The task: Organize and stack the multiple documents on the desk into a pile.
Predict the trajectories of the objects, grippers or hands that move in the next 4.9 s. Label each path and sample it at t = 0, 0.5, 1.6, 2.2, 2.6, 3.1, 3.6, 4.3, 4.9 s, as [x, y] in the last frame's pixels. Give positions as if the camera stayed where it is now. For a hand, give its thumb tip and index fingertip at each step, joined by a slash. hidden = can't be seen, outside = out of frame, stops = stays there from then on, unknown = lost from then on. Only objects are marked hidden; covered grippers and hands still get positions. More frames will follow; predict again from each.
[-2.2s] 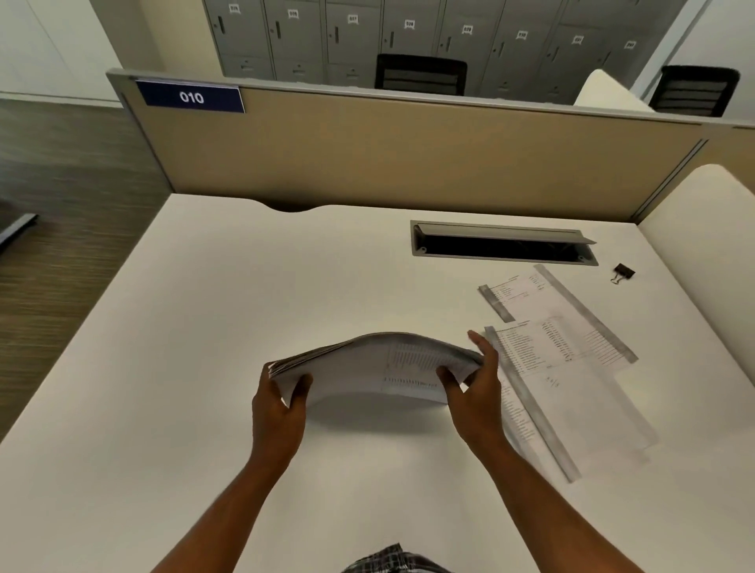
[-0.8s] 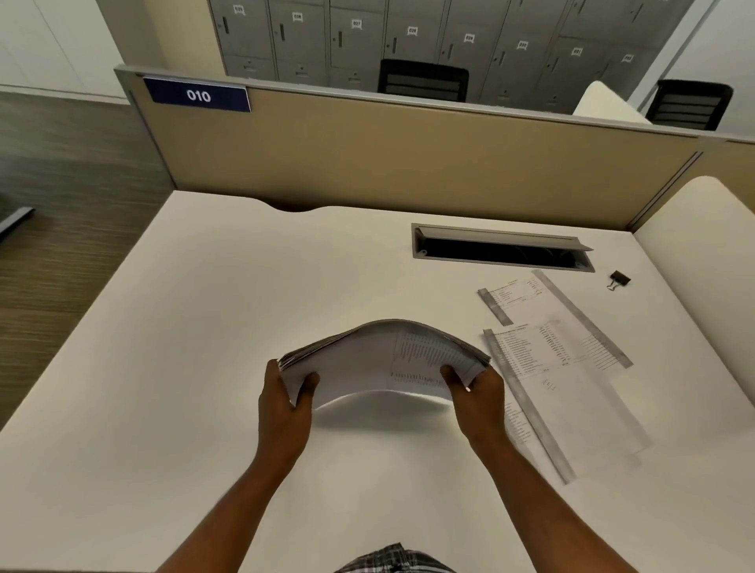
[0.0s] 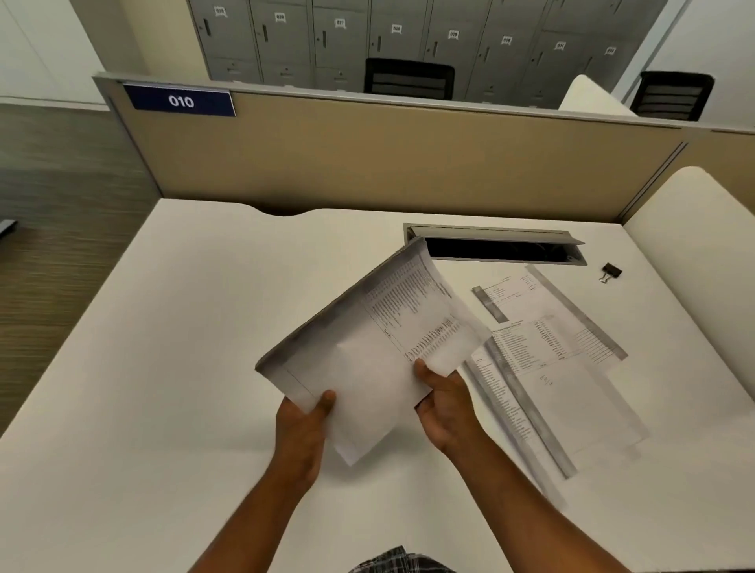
stack of printed documents: [372, 348] [394, 345] [387, 359] [378, 353] [400, 400] [423, 410] [408, 420] [419, 416] [399, 415]
overlapping printed sheets with grey margin: [557, 395] [557, 395] [557, 395] [557, 395] [561, 387] [579, 385] [512, 395] [473, 403] hidden
printed sheet with two grey borders: [543, 313] [543, 313] [543, 313] [543, 313] [543, 313] [543, 313] [475, 322] [482, 329] [478, 337]
left hand: [332, 389]/[314, 375] [337, 338]/[341, 311] [330, 382]/[334, 367] [336, 385]/[330, 373] [358, 419]/[349, 403] [384, 436]/[371, 421] [400, 405]/[386, 419] [388, 430]/[386, 424] [365, 440]/[351, 428]
right hand: [413, 364]/[420, 344] [426, 348]/[428, 337] [420, 375]/[419, 367] [419, 380]/[423, 365] [477, 408]/[511, 375] [527, 399]/[522, 400] [416, 394]/[421, 382] [422, 445]/[422, 394] [483, 391]/[478, 368]

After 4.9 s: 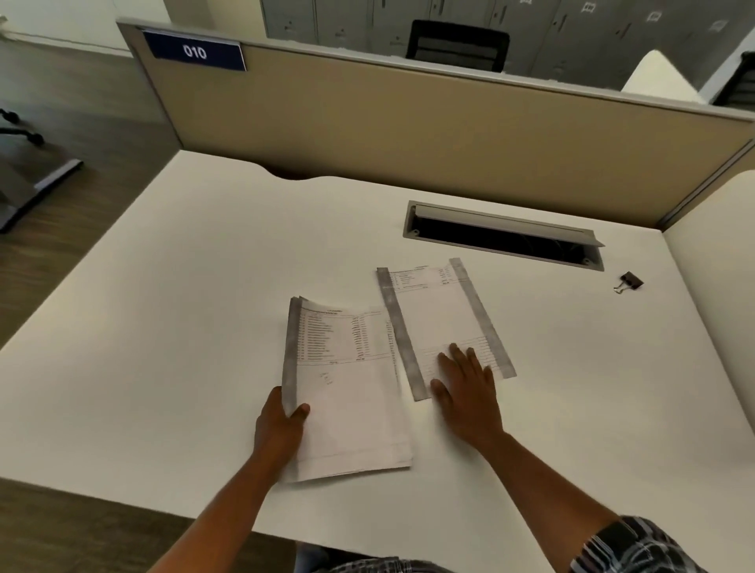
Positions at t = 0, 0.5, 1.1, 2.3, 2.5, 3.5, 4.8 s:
stack of printed documents: [346, 388] [333, 378] [331, 378] [370, 322] [382, 316] [385, 321] [375, 321]
printed sheet with two grey borders: [444, 325] [455, 333] [394, 323] hidden hidden hidden hidden
left hand: [305, 404]/[295, 392] [289, 393]/[283, 380] [294, 387]/[289, 376] [332, 332]/[326, 323] [349, 330]/[329, 304] [357, 326]/[335, 293] [314, 323]/[301, 309]
right hand: [437, 380]/[443, 357] [414, 385]/[431, 362] [391, 368]/[395, 340] [396, 337]/[414, 322] [401, 321]/[421, 301] [405, 340]/[415, 326] [428, 338]/[439, 322]

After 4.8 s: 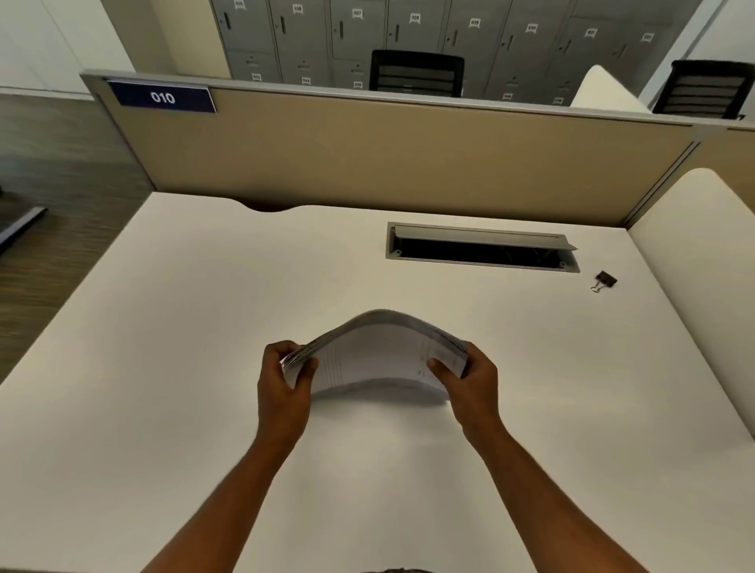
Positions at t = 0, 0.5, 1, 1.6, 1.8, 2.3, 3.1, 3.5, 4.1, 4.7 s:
stack of printed documents: [375, 352] [375, 361] [374, 361] [399, 330] [395, 344] [394, 346] [395, 346] [400, 345] [380, 389] [378, 397]
left hand: [314, 361]/[300, 349] [314, 372]/[300, 354] [319, 367]/[302, 353] [332, 362]/[283, 335] [343, 325]/[320, 293] [342, 363]/[346, 341] [344, 365]/[340, 351] [347, 377]/[343, 362] [331, 396]/[333, 395] [324, 401]/[323, 412]
right hand: [429, 363]/[438, 346] [433, 377]/[437, 370] [434, 364]/[473, 348] [431, 338]/[436, 324] [434, 341]/[437, 327] [433, 350]/[451, 324] [451, 329]/[466, 287] [440, 379]/[438, 360] [420, 405]/[426, 400] [429, 408]/[431, 410]

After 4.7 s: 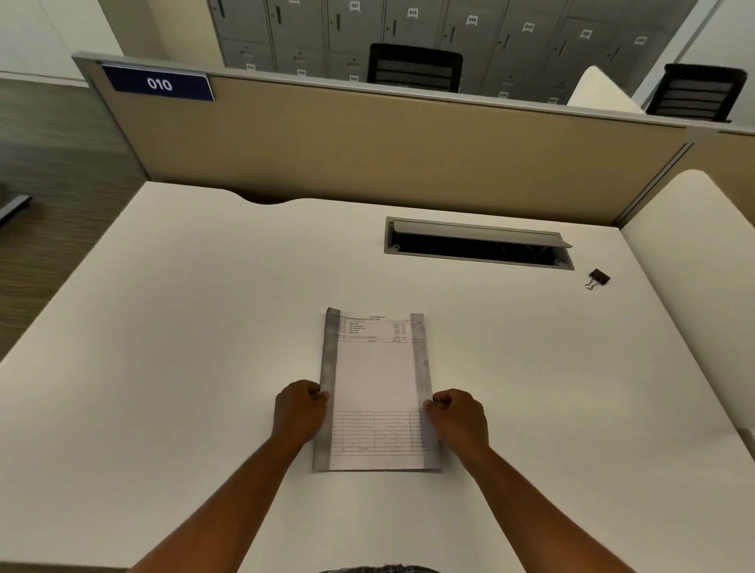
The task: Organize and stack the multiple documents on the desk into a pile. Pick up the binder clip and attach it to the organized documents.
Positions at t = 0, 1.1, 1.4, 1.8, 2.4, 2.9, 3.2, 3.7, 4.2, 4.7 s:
black binder clip: [598, 278] [598, 278] [598, 278] [598, 278] [598, 278] [602, 267] [591, 278] [563, 314] [513, 373] [442, 381]
left hand: [324, 392]/[322, 403] [321, 385]/[317, 406] [316, 378]/[309, 377] [380, 361]/[365, 338] [486, 335]/[466, 301] [487, 314]/[469, 285] [488, 314]/[469, 287] [492, 336]/[470, 304] [503, 370]/[500, 357] [447, 390]/[442, 371]
right hand: [427, 400]/[429, 402] [428, 392]/[426, 400] [426, 391]/[423, 403] [456, 369]/[459, 366] [546, 319]/[550, 305] [577, 283]/[587, 271] [574, 290]/[580, 285] [539, 322]/[552, 320] [503, 354]/[494, 344] [441, 368]/[439, 356]

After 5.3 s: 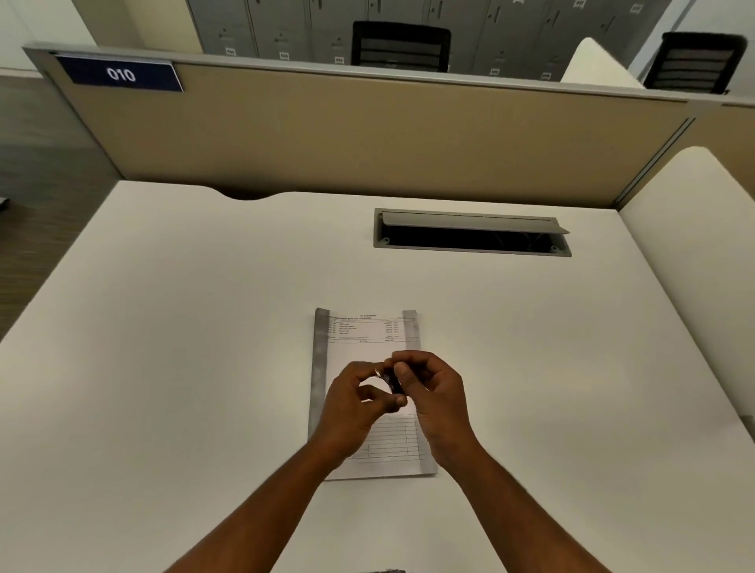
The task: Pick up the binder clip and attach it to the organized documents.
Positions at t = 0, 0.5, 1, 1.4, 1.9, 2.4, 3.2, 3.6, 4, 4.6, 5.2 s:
black binder clip: [392, 379] [412, 372] [421, 381] [433, 381] [440, 381] [429, 371] [433, 369] [454, 372] [468, 368] stops
left hand: [405, 396]/[394, 367] [424, 385]/[419, 352] [434, 396]/[419, 359] [441, 394]/[431, 353] [425, 384]/[421, 371] [417, 373]/[411, 364] [426, 376]/[421, 374] [376, 387]/[375, 383] [338, 392]/[338, 389] [318, 399]/[300, 388] [331, 387]/[331, 375]
right hand: [398, 368]/[395, 357] [419, 354]/[422, 357] [441, 355]/[434, 357] [457, 369]/[451, 371] [455, 368]/[452, 369] [427, 396]/[424, 383] [440, 380]/[438, 367] [458, 371]/[463, 376] [468, 361]/[500, 365] [407, 420]/[402, 394] [400, 423]/[398, 393]

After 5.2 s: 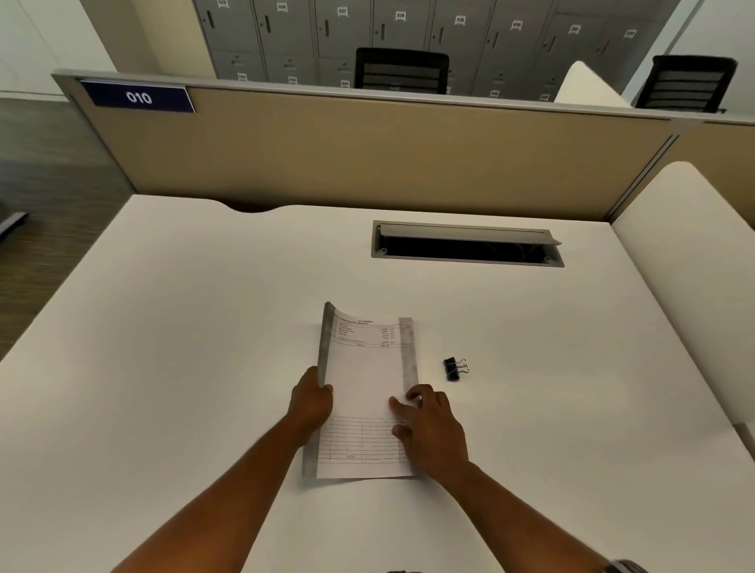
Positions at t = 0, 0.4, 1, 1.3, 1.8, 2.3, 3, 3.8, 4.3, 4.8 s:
stack of printed documents: [366, 393] [356, 384] [365, 361] [359, 339] [355, 348] [353, 346] [361, 346] [362, 339] [377, 337] [374, 337]
left hand: [327, 387]/[327, 376] [319, 354]/[338, 341] [301, 358]/[290, 340] [308, 369]/[296, 356] [300, 371]/[279, 355] [301, 371]/[281, 354] [298, 364]/[284, 347] [318, 372]/[305, 364] [315, 327]/[319, 313] [320, 347]/[322, 329]
right hand: [393, 423]/[392, 394] [412, 352]/[438, 299] [425, 358]/[428, 347] [400, 365]/[408, 348] [428, 353]/[406, 313] [431, 346]/[402, 297] [430, 355]/[431, 345] [412, 351]/[425, 335] [419, 334]/[421, 323] [413, 335]/[444, 304]

